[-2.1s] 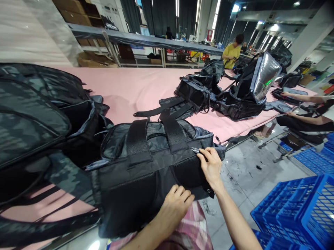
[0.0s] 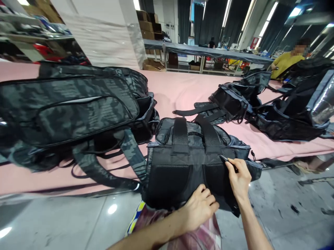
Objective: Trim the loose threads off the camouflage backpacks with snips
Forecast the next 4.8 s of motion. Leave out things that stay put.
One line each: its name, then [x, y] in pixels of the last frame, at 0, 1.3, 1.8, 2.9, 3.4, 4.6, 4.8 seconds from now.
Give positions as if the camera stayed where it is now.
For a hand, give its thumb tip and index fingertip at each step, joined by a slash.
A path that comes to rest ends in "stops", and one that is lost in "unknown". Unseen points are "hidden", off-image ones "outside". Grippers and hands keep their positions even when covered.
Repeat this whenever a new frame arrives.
camouflage backpack: [196, 161] hidden [193, 157] [197, 150] [200, 147] [192, 154] [193, 155]
thread snips: [225, 160] [189, 161] hidden [249, 156] hidden [192, 187] [190, 169]
right hand: [227, 162]/[226, 160] [193, 161]/[192, 160] [209, 126]/[216, 129] [240, 154]/[235, 150] [204, 145]/[203, 143] [187, 187]/[184, 182] [188, 174]/[188, 167]

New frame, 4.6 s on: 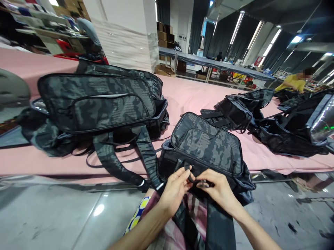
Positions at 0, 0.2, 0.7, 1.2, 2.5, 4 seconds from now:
thread snips: [204, 183] [202, 167] [196, 169] [196, 172] [222, 180] hidden
left hand: [191, 171]/[191, 169] [192, 172]/[193, 173] [192, 173]/[192, 174] [193, 176]/[195, 176] [216, 181]/[215, 188] [190, 151]/[188, 143]
right hand: [199, 183]/[196, 178] [200, 172]/[200, 165] [199, 170]/[198, 169] [199, 173]/[198, 171] [224, 183]/[222, 179] [226, 142]/[229, 144]

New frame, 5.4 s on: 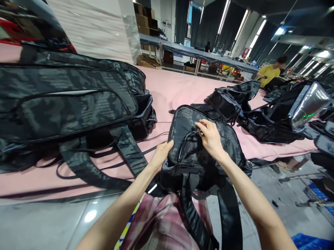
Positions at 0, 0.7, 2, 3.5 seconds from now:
camouflage backpack: [204, 147] [200, 158] [201, 153] [198, 149]
thread snips: [201, 132] [183, 201] [242, 165] [183, 142]
left hand: [174, 143]/[175, 147] [189, 155]/[190, 147] [174, 153]/[179, 151] [176, 157]/[174, 154]
right hand: [201, 140]/[191, 138] [186, 201]/[184, 201] [235, 162]/[232, 162] [182, 143]/[180, 140]

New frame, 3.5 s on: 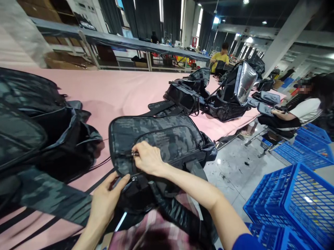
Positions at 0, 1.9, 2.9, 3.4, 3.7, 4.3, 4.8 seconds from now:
camouflage backpack: [159, 153] [131, 125] [129, 125] [131, 124] [131, 126] [129, 127] [127, 129]
thread snips: [135, 153] [195, 207] [190, 197] [191, 204] [178, 217] [182, 211] [182, 211]
left hand: [130, 175]/[129, 171] [177, 205]/[179, 208] [176, 192]/[178, 190] [174, 209]/[173, 207] [166, 213]/[165, 212] [162, 219]/[158, 217] [163, 226]/[156, 225]
right hand: [134, 155]/[131, 152] [191, 208]/[190, 206] [188, 198]/[189, 198] [188, 208]/[186, 203] [177, 220]/[174, 214] [183, 210]/[179, 210] [177, 216]/[177, 218]

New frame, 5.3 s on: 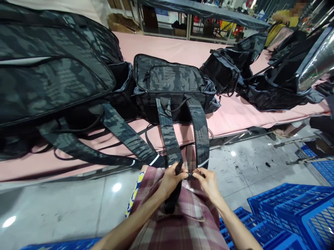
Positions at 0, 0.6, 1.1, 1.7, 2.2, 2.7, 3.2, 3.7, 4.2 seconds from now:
thread snips: [198, 173] [192, 160] [196, 161] [193, 159] [194, 159] [192, 160] [192, 161] [205, 158] [200, 156]
left hand: [188, 173]/[185, 170] [192, 175]/[188, 185] [188, 159]/[189, 161] [187, 158]/[187, 162] [189, 159]/[188, 163] [189, 160]/[189, 165] [191, 163]/[190, 170] [191, 163]/[190, 171] [192, 160]/[192, 164]
right hand: [193, 172]/[192, 174] [186, 162]/[187, 166] [190, 159]/[190, 163] [198, 163]/[196, 158] [198, 163]/[197, 159] [197, 163]/[195, 161] [197, 164]/[195, 161] [200, 159]/[199, 156] [197, 160]/[197, 154]

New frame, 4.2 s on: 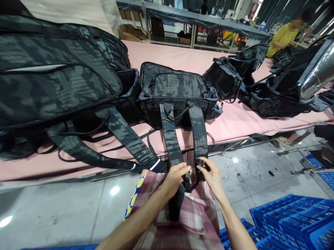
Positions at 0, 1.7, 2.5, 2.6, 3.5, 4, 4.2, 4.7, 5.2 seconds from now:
thread snips: [201, 162] [203, 180] [204, 187] [205, 188] [207, 189] [213, 194] stops
left hand: [192, 167]/[193, 171] [194, 187]/[194, 182] [195, 186]/[197, 186] [195, 186]/[198, 186] [196, 190]/[191, 199] [200, 185]/[204, 187] stops
right hand: [198, 167]/[198, 161] [195, 180]/[198, 187] [204, 187]/[202, 186] [203, 188]/[202, 185] [204, 187]/[202, 185] [212, 196]/[210, 191] stops

